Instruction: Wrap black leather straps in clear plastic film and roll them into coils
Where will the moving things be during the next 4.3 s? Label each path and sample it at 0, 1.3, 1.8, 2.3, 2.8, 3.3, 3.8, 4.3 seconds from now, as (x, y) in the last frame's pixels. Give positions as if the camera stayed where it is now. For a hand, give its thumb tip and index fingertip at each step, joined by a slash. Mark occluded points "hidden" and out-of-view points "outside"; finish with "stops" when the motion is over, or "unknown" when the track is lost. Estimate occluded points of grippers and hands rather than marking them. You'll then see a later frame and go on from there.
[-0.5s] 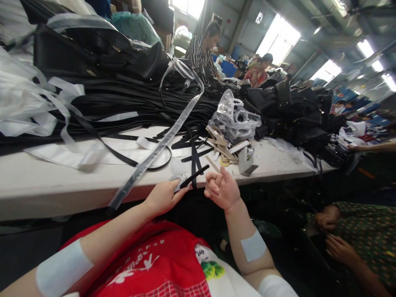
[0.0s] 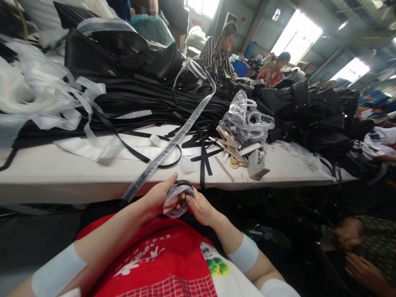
film-wrapped black leather strap: (178, 199) (186, 222) (181, 220) (177, 218) (171, 229) (173, 232) (174, 237) (176, 232)
white and brown paper strip: (225, 170) (225, 170) (229, 161) (198, 179) (168, 230) (174, 217) (180, 211) (182, 208)
left hand: (176, 175)/(182, 200) (188, 206)/(189, 210) unknown
right hand: (186, 196)/(181, 196) (210, 177)/(208, 180) (230, 168)/(226, 168) (210, 183)/(212, 190) (181, 224)/(188, 226) (176, 222)/(183, 219) (183, 199)/(187, 208) (185, 203)/(184, 211)

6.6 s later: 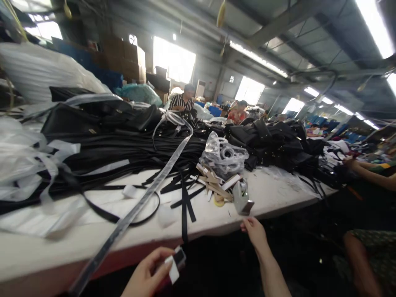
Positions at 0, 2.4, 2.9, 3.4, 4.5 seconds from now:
film-wrapped black leather strap: (177, 259) (198, 221) (232, 141) (222, 149) hidden
film-wrapped black leather strap: (155, 185) (155, 185) (155, 185) (155, 185) (246, 248)
right hand: (242, 217)/(243, 221) (190, 229)/(196, 226) (225, 149)/(229, 146) (219, 152)/(220, 150) (331, 203)/(312, 176)

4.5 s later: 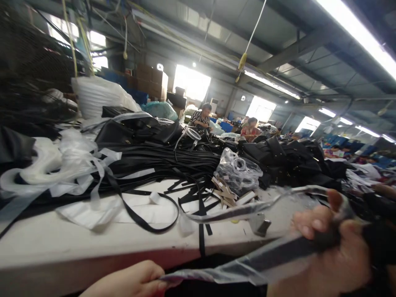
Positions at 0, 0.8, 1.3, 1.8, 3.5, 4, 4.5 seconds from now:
film-wrapped black leather strap: (272, 256) outside (188, 286) (194, 271) (205, 246) (216, 260) (185, 230)
left hand: (170, 282)/outside (203, 296)/outside (169, 281)/(167, 292) (163, 269)/(156, 288) unknown
right hand: (344, 218)/(327, 196) outside (216, 279)/outside (222, 295)/(222, 290) (204, 286)/(197, 273) (224, 261)/(219, 253) outside

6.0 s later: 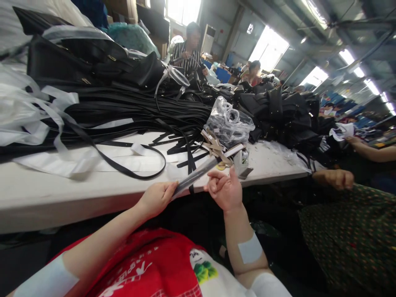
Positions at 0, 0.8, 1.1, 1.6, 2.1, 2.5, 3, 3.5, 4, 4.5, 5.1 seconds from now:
film-wrapped black leather strap: (186, 182) (178, 191) (178, 201) (177, 228) (176, 226) (175, 231) (171, 232) (171, 231) (170, 233) (173, 237) (175, 236)
white and brown paper strip: hidden hidden hidden hidden (234, 150) (225, 159) (177, 207) (188, 215) (185, 231) (176, 219) (181, 215)
left hand: (180, 184)/(170, 201) (169, 182)/(178, 189) (175, 185)/(181, 183) (182, 211)/(185, 212) (176, 212)/(180, 216) (179, 211)/(183, 216) (175, 213)/(178, 218) (176, 211)/(179, 216) (177, 212)/(180, 217) (176, 215)/(177, 226) (178, 218)/(178, 227)
right hand: (227, 168)/(203, 177) (185, 193)/(176, 203) (182, 204)/(180, 203) (179, 231)/(176, 222) (226, 161)/(223, 159) (226, 160)/(225, 161) (195, 205)/(196, 205) (196, 210)/(193, 205) (185, 230)/(180, 231) (180, 218)/(179, 219) (178, 214)/(175, 215)

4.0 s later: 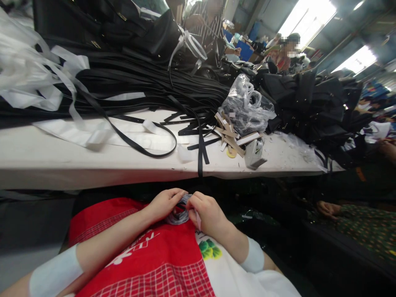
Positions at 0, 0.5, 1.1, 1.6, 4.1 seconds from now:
film-wrapped black leather strap: (178, 210) (181, 214) (184, 214) (185, 212) (197, 188)
white and brown paper strip: (193, 211) (185, 199) (189, 195) (187, 197) (193, 192)
left hand: (186, 193)/(188, 197) (185, 195)/(185, 205) (187, 198)/(186, 206) (188, 200)/(184, 199) (197, 186)/(194, 183)
right hand: (193, 210)/(188, 211) (189, 198)/(188, 199) (187, 194)/(184, 195) (189, 199)/(189, 200) (257, 168)/(257, 173)

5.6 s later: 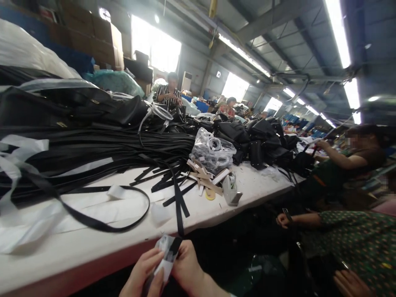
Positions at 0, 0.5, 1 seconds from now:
film-wrapped black leather strap: (166, 256) (203, 209) (225, 141)
right hand: (155, 269)/(160, 270) (196, 217)/(198, 214) (224, 143)/(226, 141)

